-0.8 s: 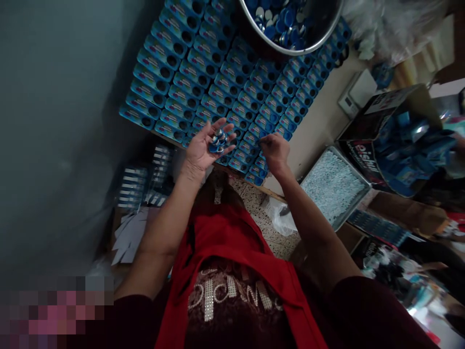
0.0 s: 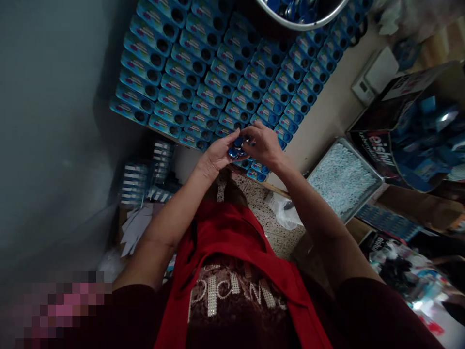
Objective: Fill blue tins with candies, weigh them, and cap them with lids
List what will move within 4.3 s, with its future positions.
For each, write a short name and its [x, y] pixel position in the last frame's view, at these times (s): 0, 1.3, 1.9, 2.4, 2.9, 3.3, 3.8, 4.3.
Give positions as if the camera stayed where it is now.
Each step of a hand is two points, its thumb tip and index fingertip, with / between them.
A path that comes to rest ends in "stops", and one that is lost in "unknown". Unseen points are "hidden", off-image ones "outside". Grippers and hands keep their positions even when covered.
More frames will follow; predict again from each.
handful of blue lids: [238, 149] [235, 145] [229, 144] [229, 146] [216, 145] [217, 146] [208, 144] [196, 137]
left hand: [234, 129]/[246, 129] [231, 118]/[250, 125] [229, 124]/[241, 126] [231, 138]/[242, 126] [213, 126]/[223, 120] [205, 118]/[222, 117] [199, 120]/[213, 117] [182, 112]/[199, 108]
right hand: [244, 142]/[237, 138] [240, 133]/[235, 134] [251, 155]/[253, 150] [242, 145]/[233, 140] [249, 165]/[246, 163] [246, 157]/[247, 153] [231, 145]/[226, 144] [230, 152]/[231, 146]

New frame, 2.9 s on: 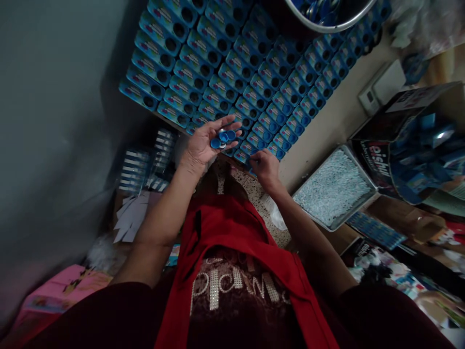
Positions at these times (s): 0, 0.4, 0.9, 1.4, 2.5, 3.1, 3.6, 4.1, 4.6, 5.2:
handful of blue lids: [223, 140] [224, 140] [215, 138] [204, 130] [214, 130] [223, 135] [220, 127] [222, 135] [232, 148] [223, 129]
left hand: [222, 120]/[233, 115] [215, 111]/[231, 112] [209, 112]/[223, 111] [193, 102]/[211, 100] [205, 100]/[223, 103] [220, 107]/[234, 109] [210, 96]/[227, 101] [216, 109]/[231, 111] [227, 121]/[242, 128] [216, 98]/[230, 100]
right hand: [252, 162]/[250, 161] [250, 154]/[253, 151] [238, 141]/[233, 139] [235, 148]/[237, 142] [241, 138]/[244, 132] [236, 123]/[233, 122] [245, 130]/[246, 127] [241, 125]/[238, 122] [244, 137]/[236, 133] [250, 124]/[251, 117]

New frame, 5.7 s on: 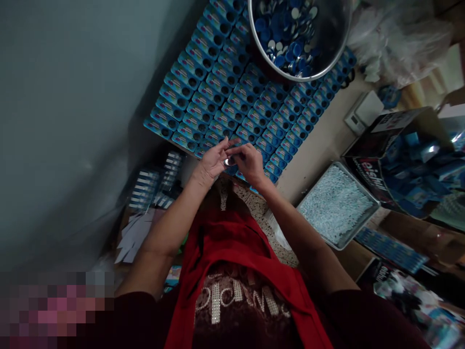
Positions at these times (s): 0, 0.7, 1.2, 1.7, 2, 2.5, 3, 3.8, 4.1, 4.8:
handful of blue lids: [230, 161] [226, 147] hidden hidden hidden hidden hidden hidden hidden hidden
handful of blue lids: hidden hidden hidden hidden hidden hidden [273, 27] [277, 13] [219, 116] [226, 132]
blue lid: hidden [226, 147] [237, 148] [259, 127] [261, 124] hidden hidden hidden hidden hidden
blue lid: hidden hidden hidden hidden hidden hidden hidden [298, 116] [262, 139] [264, 112]
left hand: [226, 136]/[238, 138] [222, 122]/[234, 122] [232, 122]/[249, 127] [194, 111]/[200, 116] [224, 95]/[222, 88] unknown
right hand: [237, 156]/[230, 154] [254, 136]/[253, 128] [234, 152]/[233, 148] [259, 132]/[255, 129] [255, 133]/[258, 125] [292, 69]/[295, 49] [287, 28]/[277, 13] [296, 115]/[289, 110] [262, 139]/[258, 137] [263, 124]/[265, 115]

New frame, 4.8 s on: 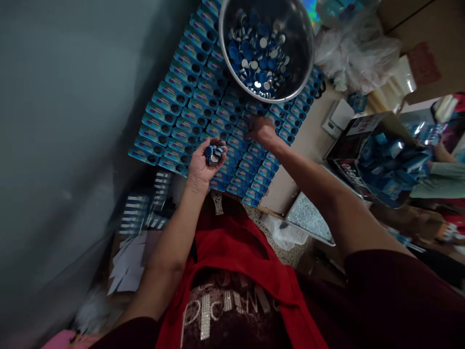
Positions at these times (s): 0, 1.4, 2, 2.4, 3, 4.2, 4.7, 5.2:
handful of blue lids: [214, 153] [220, 150] [230, 144] [237, 150] [245, 146] [231, 163] [230, 154] [231, 164]
white digital scale: [339, 117] [339, 117] [339, 117] [339, 117] [339, 117] [335, 112] [346, 129] [365, 159]
left hand: [209, 141]/[216, 141] [217, 137]/[222, 137] [228, 133]/[232, 132] [235, 139]/[240, 137] [243, 136]/[250, 135] [230, 153]/[238, 150] [228, 142]/[236, 141] [233, 151]/[240, 149]
right hand: [249, 140]/[250, 131] [255, 133]/[249, 131] [243, 134]/[243, 135] [249, 150]/[249, 148] [265, 141]/[268, 135] [329, 111]/[340, 114] unknown

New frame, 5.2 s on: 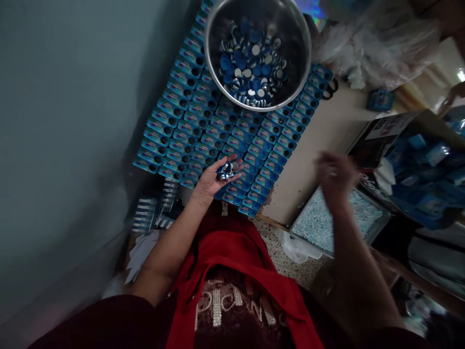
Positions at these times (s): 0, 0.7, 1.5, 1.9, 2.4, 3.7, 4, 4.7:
handful of blue lids: [226, 172] [231, 170] [204, 154] [207, 157] [203, 152] [189, 165] [194, 162] [208, 170]
left hand: [228, 158]/[236, 156] [233, 159]/[234, 158] [197, 137]/[209, 136] [205, 139]/[210, 139] [200, 135]/[208, 132] [178, 149]/[188, 144] [185, 148]/[197, 142] [204, 153]/[206, 155]
right hand: [322, 161]/[320, 157] [241, 170]/[230, 162] [227, 120]/[238, 119] [219, 148]/[213, 145] [233, 134]/[232, 132] [229, 141]/[227, 139] [226, 138]/[226, 132] [205, 164]/[202, 163]

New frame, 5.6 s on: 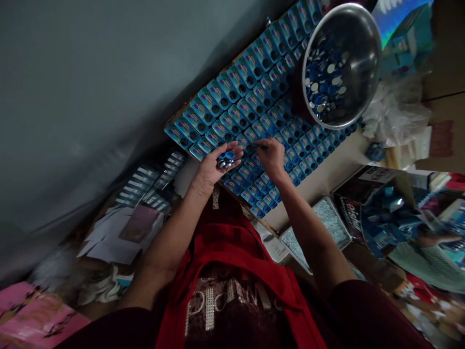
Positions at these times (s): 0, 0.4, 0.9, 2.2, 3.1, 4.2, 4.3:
handful of blue lids: [226, 159] [222, 155] [231, 152] [191, 165] [214, 169] [209, 173] [209, 171]
left hand: [227, 144]/[236, 144] [221, 138]/[232, 135] [233, 138]/[232, 127] [180, 153]/[190, 147] [203, 149]/[220, 147] [200, 154]/[213, 152] [201, 156]/[213, 152]
right hand: [256, 149]/[252, 145] [250, 144]/[253, 140] [236, 151]/[238, 147] [225, 169]/[222, 163] [239, 160]/[239, 153] [234, 164]/[234, 157] [235, 165]/[234, 157]

